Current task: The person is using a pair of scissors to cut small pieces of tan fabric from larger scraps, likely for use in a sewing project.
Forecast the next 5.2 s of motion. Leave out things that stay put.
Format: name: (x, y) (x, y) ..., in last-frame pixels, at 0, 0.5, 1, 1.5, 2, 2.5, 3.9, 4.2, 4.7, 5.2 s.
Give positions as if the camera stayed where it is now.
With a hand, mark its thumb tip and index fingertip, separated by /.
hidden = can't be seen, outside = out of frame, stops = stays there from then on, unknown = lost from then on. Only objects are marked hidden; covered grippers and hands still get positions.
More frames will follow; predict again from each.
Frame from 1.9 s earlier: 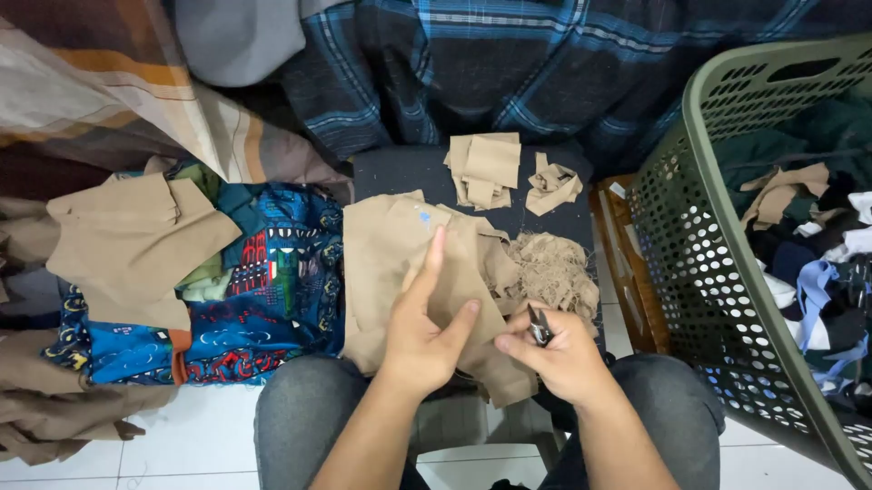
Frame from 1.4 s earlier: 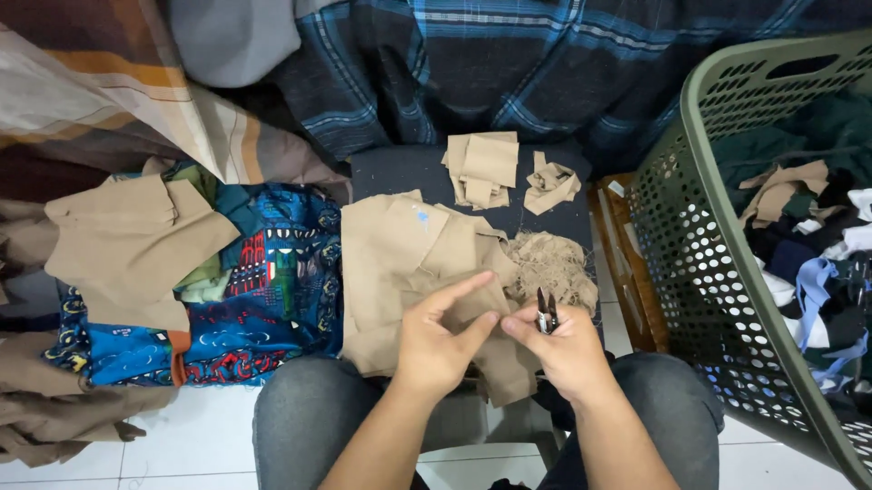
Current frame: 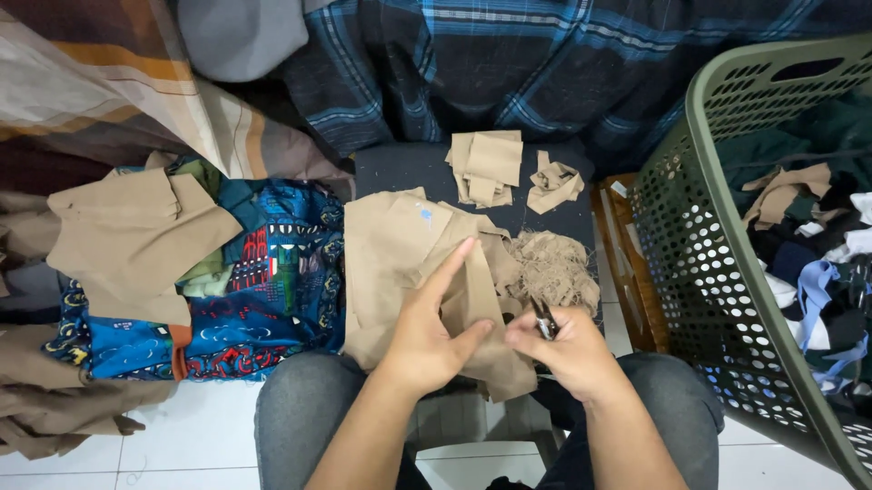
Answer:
small black thread snips: (544, 321) (537, 328) (535, 325) (545, 304) (557, 300) (551, 304) (544, 308) (546, 309) (549, 304) (535, 296)
tan fabric strip: (490, 318) (467, 309) (455, 309) (495, 316) (501, 315) (493, 314) (485, 311) (478, 303) (476, 303) (465, 308)
left hand: (490, 319)/(472, 240) (464, 295)/(426, 223) (439, 284)/(384, 207) (504, 331)/(478, 234) (506, 331)/(480, 236) (502, 328)/(471, 232) (497, 313)/(492, 282) (487, 307)/(476, 250) (487, 314)/(482, 246) (454, 288)/(436, 222)
right hand: (505, 333)/(507, 342) (498, 352)/(501, 347) (494, 358)/(495, 327) (507, 301)/(507, 305) (511, 298)/(515, 305) (508, 306)/(511, 314) (504, 301)/(505, 316) (513, 306)/(516, 321) (511, 301)/(511, 308) (514, 285)/(519, 293)

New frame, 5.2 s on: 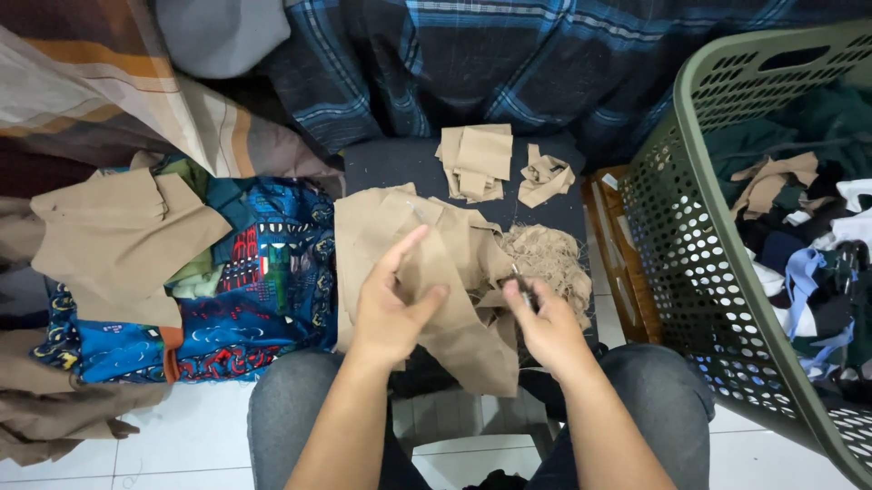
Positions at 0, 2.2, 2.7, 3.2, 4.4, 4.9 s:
small black thread snips: (526, 293) hidden hidden hidden (496, 296) (496, 296)
large black-handled scissors: hidden (826, 253) outside (854, 265) (574, 286) (570, 283)
tan fabric strip: (455, 306) hidden hidden (463, 275) (467, 296) (468, 297)
right hand: (505, 282)/(510, 290) (830, 265)/(839, 252) outside outside/(858, 359) (593, 290)/(542, 261) (553, 282)/(540, 279)

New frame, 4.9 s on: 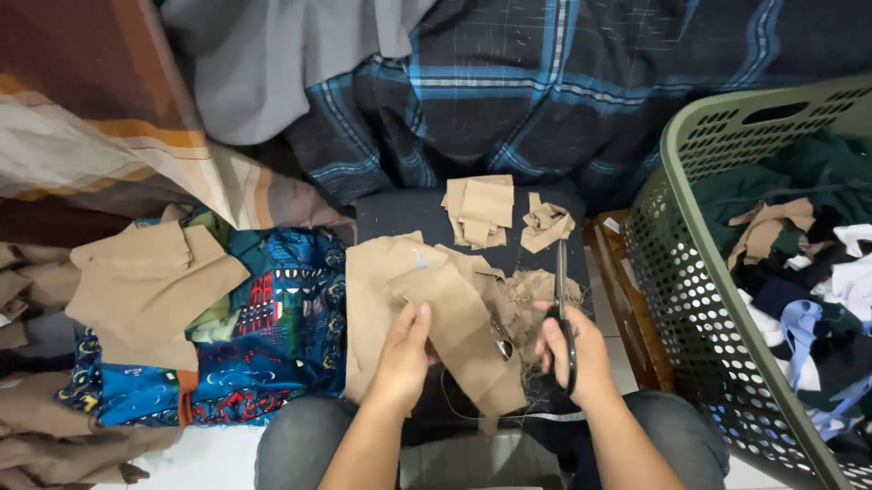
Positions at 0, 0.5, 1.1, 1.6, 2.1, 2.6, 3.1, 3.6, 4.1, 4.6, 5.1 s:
large black-handled scissors: (561, 320) (544, 338) (555, 319) (524, 360) (536, 340) (520, 343) (517, 357) (545, 330) (518, 355) (528, 346) (519, 354)
tan fabric strip: (463, 333) (443, 310) (424, 292) (424, 310) (447, 320) (430, 311) (427, 310) (446, 317) (434, 321) (425, 318) (435, 322)
left hand: (427, 308)/(442, 303) (441, 332)/(423, 316) (442, 326)/(423, 281) (431, 335)/(426, 279) (471, 337)/(483, 339) (444, 323)/(433, 297) (439, 314)/(437, 298) (471, 337)/(471, 332) (472, 352)/(453, 306) (452, 341)/(400, 266) (464, 352)/(438, 289)
right hand: (544, 319)/(534, 316) (531, 341)/(520, 310) (530, 321)/(533, 299) (491, 379)/(505, 337) (500, 357)/(510, 327) (500, 355)/(500, 324) (482, 373)/(493, 346) (518, 353)/(519, 306) (484, 373)/(489, 333) (493, 361)/(500, 327) (481, 372)/(493, 326)

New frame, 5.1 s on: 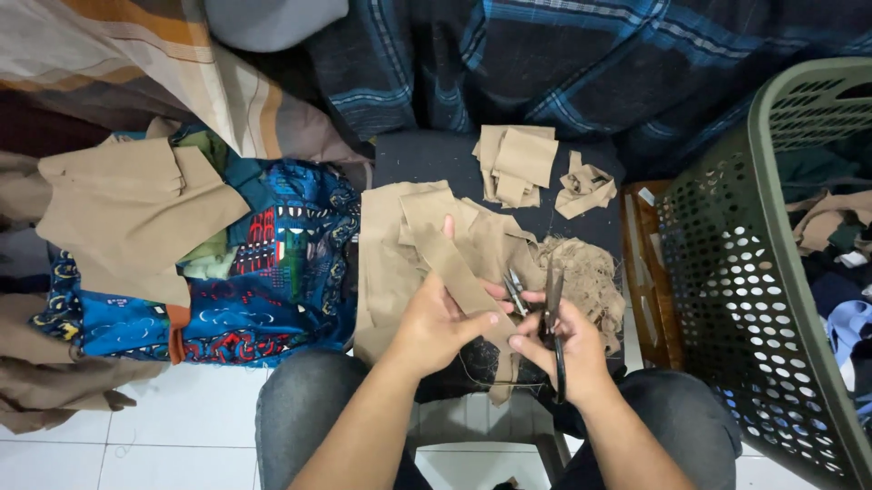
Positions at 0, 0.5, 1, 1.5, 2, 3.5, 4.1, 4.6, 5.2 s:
large black-handled scissors: (552, 327) (557, 319) (566, 313) (558, 316) (540, 333) (534, 346) (529, 340) stops
left hand: (505, 324)/(476, 251) (524, 333)/(491, 267) (509, 321)/(473, 249) (516, 321)/(506, 267) (467, 278)/(439, 228) (491, 297)/(443, 227) (492, 300)/(440, 226) (493, 302)/(444, 227) (495, 305)/(451, 230)
right hand: (509, 342)/(526, 294) (511, 332)/(533, 288) (526, 325)/(544, 283) (514, 334)/(532, 290) (511, 353)/(513, 310) (508, 372)/(536, 320) (490, 377)/(533, 315) (486, 385)/(536, 319) (487, 377)/(536, 326)

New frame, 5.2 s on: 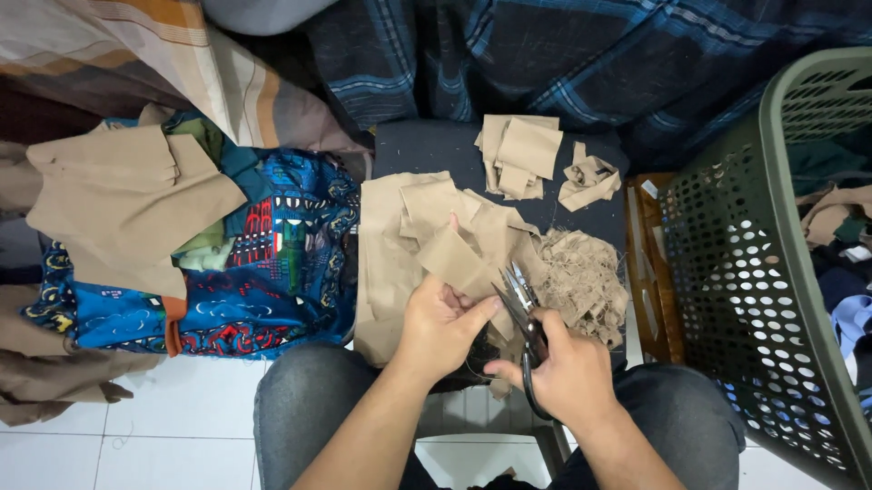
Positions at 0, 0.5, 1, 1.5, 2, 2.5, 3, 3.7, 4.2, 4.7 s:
left hand: (497, 300)/(452, 224) (498, 301)/(450, 219) (498, 300)/(450, 220) (492, 291)/(477, 234) (494, 304)/(474, 233) (496, 302)/(471, 236) (496, 300)/(464, 227) (496, 301)/(464, 228) (490, 291)/(485, 249) (496, 297)/(491, 282)
right hand: (488, 373)/(537, 321) (491, 367)/(540, 324) (493, 365)/(539, 321) (502, 368)/(532, 316) (488, 391)/(527, 322) (485, 380)/(528, 325) (485, 377)/(529, 325) (489, 369)/(535, 327) (486, 379)/(521, 324) (485, 377)/(519, 321)

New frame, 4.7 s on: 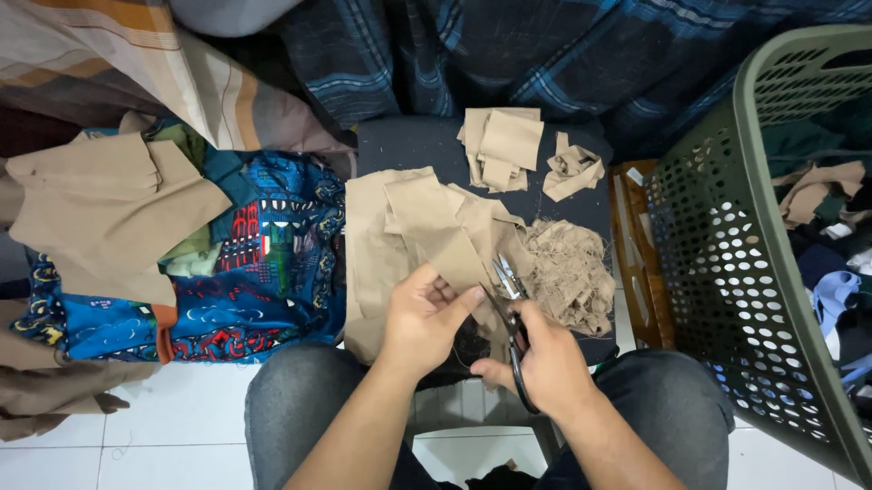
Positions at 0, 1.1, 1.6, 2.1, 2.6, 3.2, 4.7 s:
large black-handled scissors: (515, 338) (509, 330) (511, 328) (520, 327) (502, 326) (511, 306) (526, 291)
tan fabric strip: (458, 264) (453, 261) (454, 259) (463, 256) (458, 267) (476, 243) (489, 220)
left hand: (481, 290)/(476, 275) (480, 290)/(470, 266) (480, 290)/(471, 261) (479, 285)/(480, 263) (479, 285)/(477, 277) (494, 260)/(494, 238) (516, 249)/(511, 196)
right hand: (473, 370)/(507, 313) (475, 359)/(514, 315) (474, 359)/(514, 311) (483, 357)/(510, 312) (467, 356)/(489, 308) (462, 330)/(504, 274) (484, 323)/(518, 280)

